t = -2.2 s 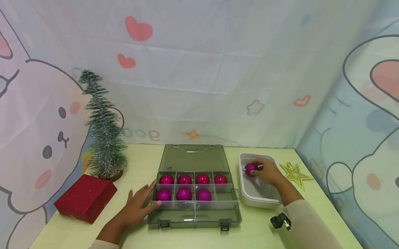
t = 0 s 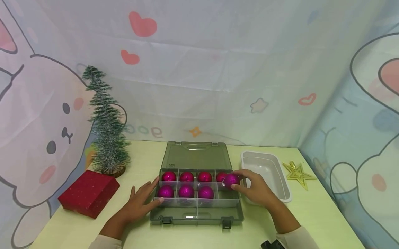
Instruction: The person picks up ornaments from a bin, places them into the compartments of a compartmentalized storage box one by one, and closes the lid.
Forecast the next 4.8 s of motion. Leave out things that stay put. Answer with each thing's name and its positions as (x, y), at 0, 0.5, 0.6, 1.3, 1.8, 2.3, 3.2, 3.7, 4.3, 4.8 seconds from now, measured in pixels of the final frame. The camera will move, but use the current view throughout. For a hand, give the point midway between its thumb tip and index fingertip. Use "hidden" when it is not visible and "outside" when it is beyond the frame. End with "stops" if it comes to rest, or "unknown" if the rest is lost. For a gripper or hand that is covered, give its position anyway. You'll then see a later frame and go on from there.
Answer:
magenta ball ornament: (231, 181) (228, 188) (228, 187) (227, 192) stops
left hand: (162, 183) (163, 183) (163, 183) (162, 183) (162, 183) (161, 180) (164, 166) stops
right hand: (229, 176) (225, 182) (225, 182) (225, 186) (228, 183) (232, 181) (227, 166) stops

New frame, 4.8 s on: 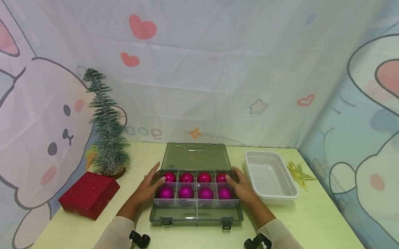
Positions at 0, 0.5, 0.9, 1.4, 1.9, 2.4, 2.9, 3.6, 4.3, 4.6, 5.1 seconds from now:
left hand: (163, 168) (163, 167) (161, 166) (163, 166) (163, 165) (161, 155) (160, 162) (160, 181) (165, 197) (166, 199) (168, 204)
right hand: (227, 168) (227, 168) (227, 168) (227, 166) (228, 160) (232, 154) (234, 161) (232, 181) (228, 199) (226, 203) (225, 208)

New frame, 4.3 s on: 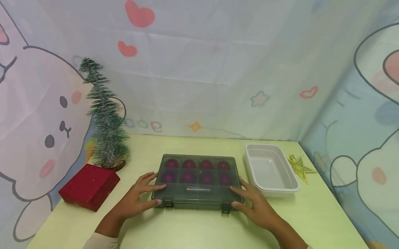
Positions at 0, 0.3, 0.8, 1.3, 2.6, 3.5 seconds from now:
left hand: (165, 189) (166, 191) (168, 196) stops
right hand: (228, 191) (226, 196) (225, 201) (225, 200) stops

